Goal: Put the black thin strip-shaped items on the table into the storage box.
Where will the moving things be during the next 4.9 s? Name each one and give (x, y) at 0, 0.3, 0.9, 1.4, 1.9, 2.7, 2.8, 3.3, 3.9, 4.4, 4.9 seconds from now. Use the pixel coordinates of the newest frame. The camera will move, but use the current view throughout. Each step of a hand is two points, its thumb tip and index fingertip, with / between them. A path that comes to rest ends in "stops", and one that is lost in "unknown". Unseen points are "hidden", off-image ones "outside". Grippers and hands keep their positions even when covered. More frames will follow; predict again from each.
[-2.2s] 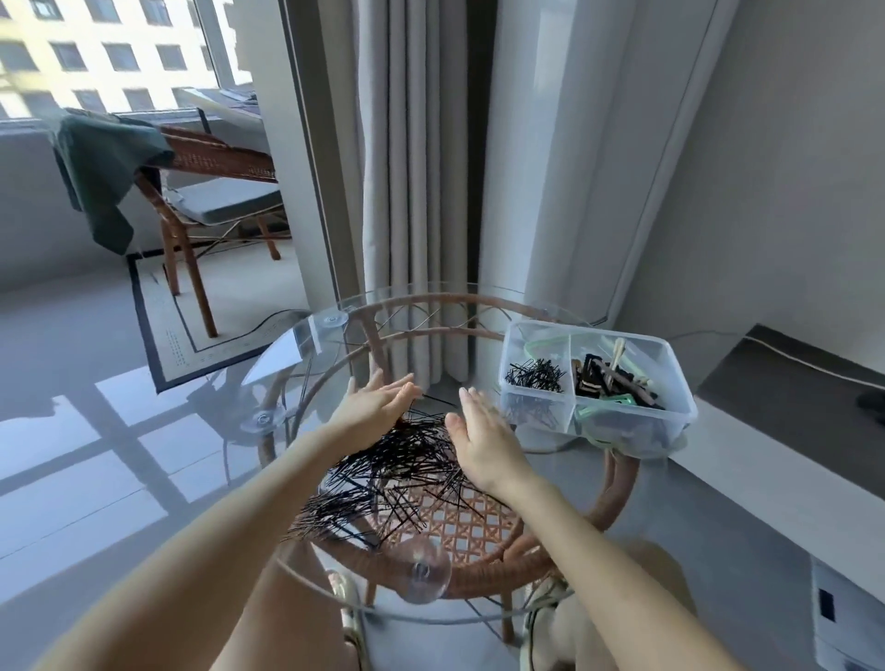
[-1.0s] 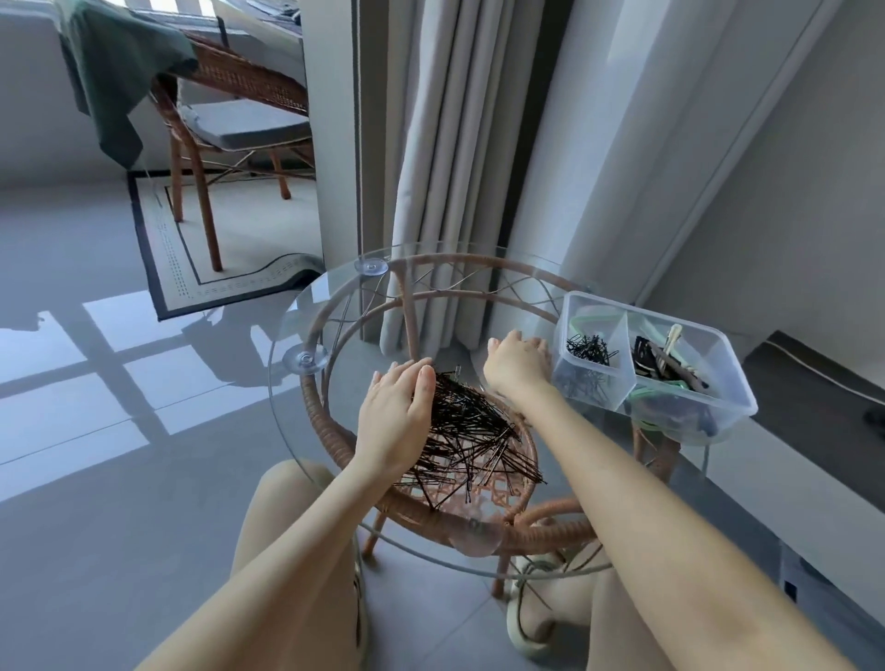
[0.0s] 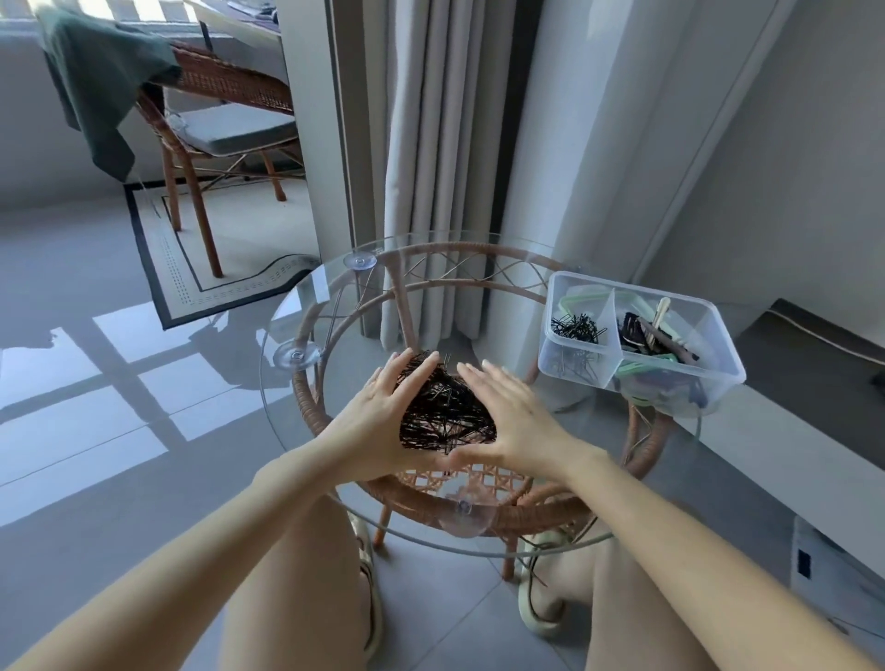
pile of black hairpins: (442, 412) (422, 397) (450, 406) (451, 413) (450, 411) (433, 407) (434, 406) (432, 393) (449, 400) stops
left hand: (453, 465)/(439, 350) (429, 423)/(421, 354) (426, 396)/(415, 352) (437, 395)/(427, 351) (440, 391)/(431, 352) (395, 417)/(367, 364) (404, 442)/(374, 371) (433, 409)/(429, 379) (428, 401)/(427, 392) (424, 407)/(432, 387) (413, 397)/(422, 379)
right hand: (446, 454)/(456, 358) (438, 415)/(434, 382) (471, 375)/(468, 373) (511, 308)/(509, 311) (597, 268)/(614, 290) (517, 460)/(529, 404) (500, 501)/(514, 409) (452, 401)/(461, 397) (539, 333)/(555, 358) (566, 307)/(590, 318) (503, 406)/(518, 378)

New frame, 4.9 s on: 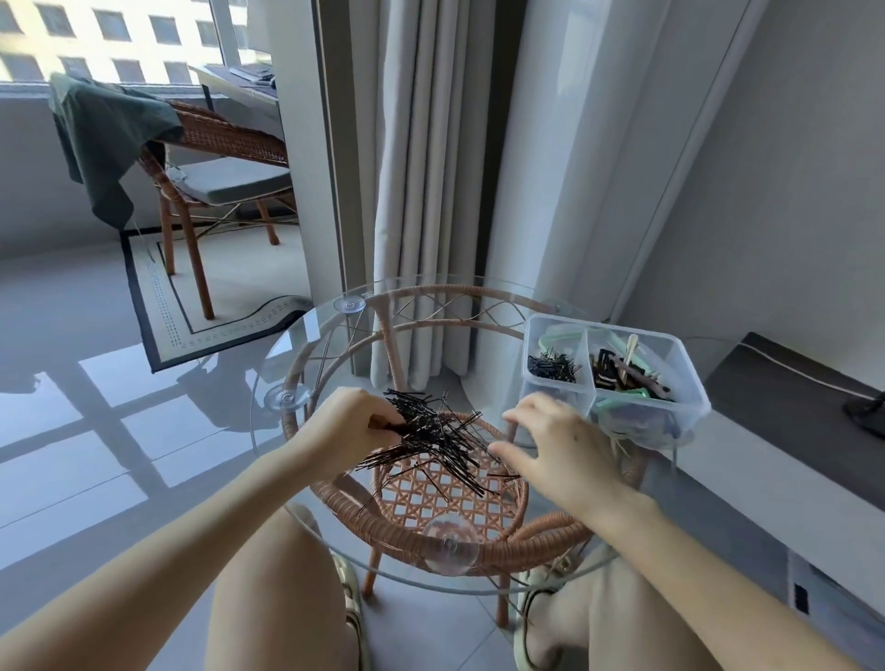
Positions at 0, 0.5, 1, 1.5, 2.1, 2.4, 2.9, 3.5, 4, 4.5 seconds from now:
pile of black hairpins: (431, 434) (404, 426) (411, 424) (416, 396) (416, 396) (416, 396) (424, 430) (414, 433) (429, 466) (415, 458)
left hand: (399, 434)/(408, 417) (399, 389)/(402, 371) (405, 367)/(409, 354) (443, 336)/(447, 322) (543, 329)/(549, 324) (550, 351)/(545, 360) (418, 358)/(418, 357) (388, 367)/(403, 372) (429, 444)/(425, 408) (398, 469)/(412, 441)
right hand: (485, 441)/(499, 414) (418, 435)/(430, 400) (450, 400)/(447, 397) (556, 338)/(565, 355) (626, 327)/(614, 352) (629, 342)/(627, 361) (498, 445)/(503, 415) (428, 384)/(421, 377) (431, 482)/(452, 415) (448, 457)/(451, 452)

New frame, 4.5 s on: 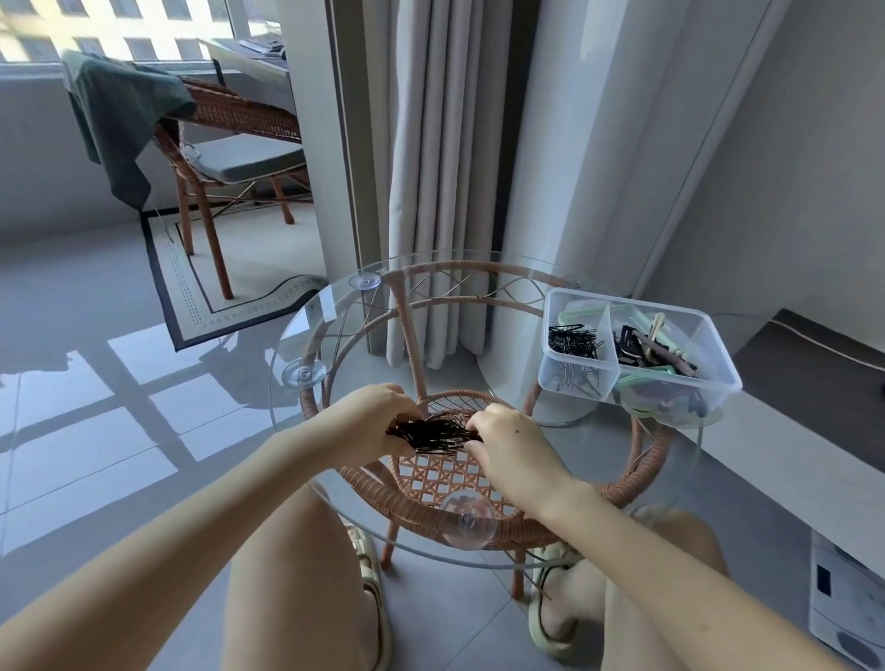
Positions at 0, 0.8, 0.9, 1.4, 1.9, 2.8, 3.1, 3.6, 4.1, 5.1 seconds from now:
pile of black hairpins: (433, 434) (434, 428) (434, 425) (433, 430) (433, 430) (435, 429) (444, 422) (440, 424) (461, 424) (482, 418)
left hand: (415, 446)/(429, 418) (417, 408)/(414, 407) (419, 401)/(417, 399) (505, 326)/(486, 346) (573, 327)/(573, 329) (410, 436)/(420, 397) (424, 424)/(437, 419) (434, 443)/(440, 410) (472, 454)/(457, 397) (462, 415)/(458, 412)
right hand: (465, 434)/(469, 430) (575, 320)/(577, 332) (589, 317)/(586, 323) (620, 307)/(596, 315) (656, 338)/(638, 350) (471, 474)/(482, 423) (439, 447)/(448, 411) (467, 409)/(472, 422) (547, 335)/(547, 346) (511, 399)/(514, 384)

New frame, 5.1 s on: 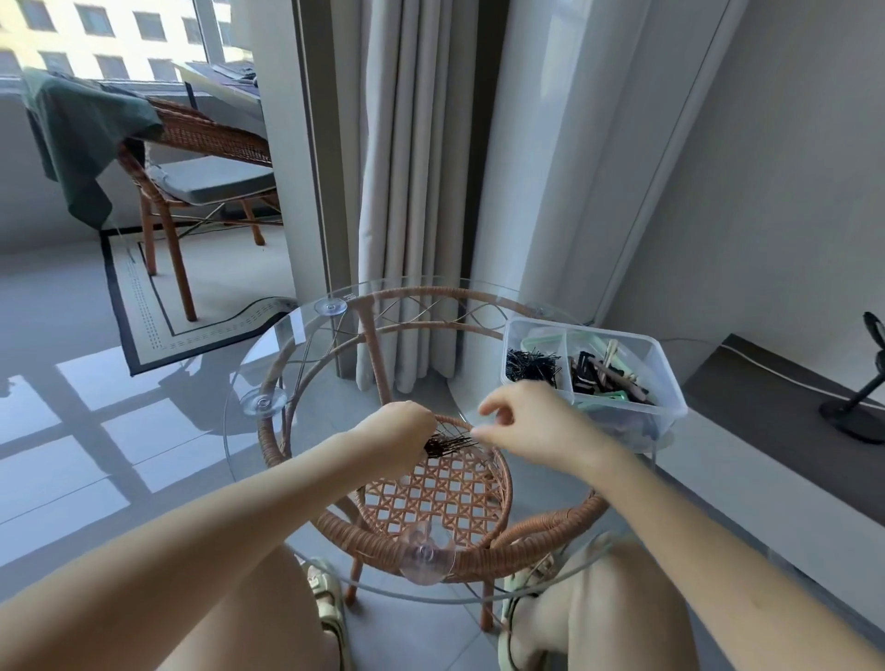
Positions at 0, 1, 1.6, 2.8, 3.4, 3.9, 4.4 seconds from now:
pile of black hairpins: (444, 445) (372, 390) (496, 342) (526, 371) stops
left hand: (424, 442)/(421, 439) (393, 375)/(385, 376) (512, 330)/(496, 330) (375, 475)/(395, 426) (378, 453)/(381, 441) (371, 430)/(376, 436) (436, 349)/(432, 373)
right hand: (469, 427)/(474, 411) (419, 443)/(433, 454) (544, 352)/(554, 364) (478, 467)/(462, 421) (466, 447)/(472, 452) (549, 355)/(557, 367) (481, 459)/(489, 442)

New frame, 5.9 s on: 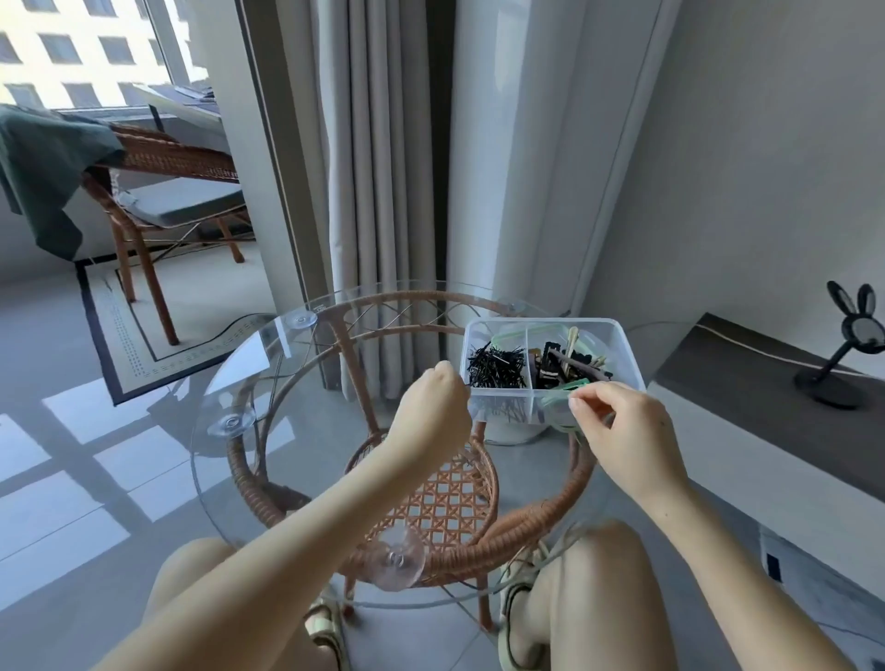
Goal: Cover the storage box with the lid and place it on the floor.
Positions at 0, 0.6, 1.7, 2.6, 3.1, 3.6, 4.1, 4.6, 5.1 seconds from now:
pile of black hairpins: (496, 368) (497, 368) (348, 430) (348, 430) hidden hidden hidden hidden hidden
clear divided storage box: (546, 371) (545, 375) (401, 433) (391, 439) (391, 439) (391, 439) (388, 441) (388, 438) (394, 431)
green-rimmed lid with flower print: (560, 407) (560, 407) (563, 371) (516, 278) (410, 406) (408, 412) (404, 411) (401, 408) (408, 407)
left hand: (445, 387)/(449, 390) (466, 356)/(464, 365) (318, 411)/(318, 428) (309, 357)/(310, 353) (301, 383)/(305, 397) (318, 404)/(307, 412) (318, 401)/(314, 414) (307, 391)/(277, 404) (315, 394)/(296, 435)
right hand: (576, 402)/(570, 402) (617, 370)/(630, 392) (597, 460)/(580, 443) (628, 224)/(610, 224) (462, 341)/(457, 356) (463, 331)/(463, 346) (483, 372)/(496, 356) (487, 370)/(516, 370) (478, 377)/(493, 426)

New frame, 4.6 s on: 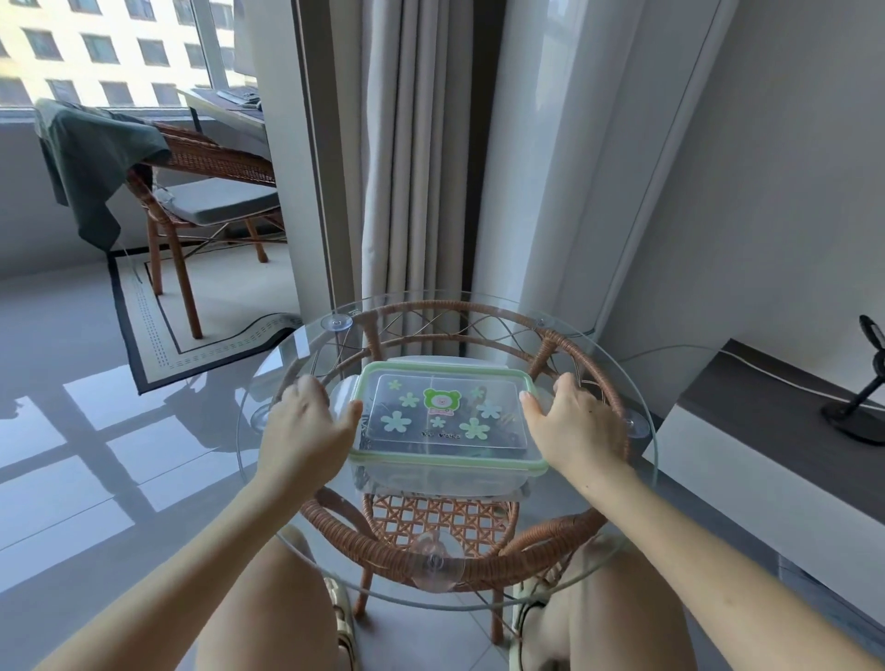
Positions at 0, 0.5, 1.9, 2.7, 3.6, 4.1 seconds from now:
clear divided storage box: (442, 441) (445, 436) (457, 467) (344, 446) (164, 479) (356, 459)
green-rimmed lid with flower print: (442, 414) (448, 413) (455, 447) (349, 421) (168, 462) (356, 454)
left hand: (353, 392)/(325, 403) (359, 395)/(339, 434) (394, 433)/(378, 488) (286, 470)/(277, 463) (110, 507)/(97, 507) (300, 482)/(297, 482)
right hand: (528, 383)/(554, 384) (517, 389)/(530, 438) (495, 405)/(539, 441) (376, 454)/(366, 485) (455, 387)/(470, 382) (456, 389)/(469, 389)

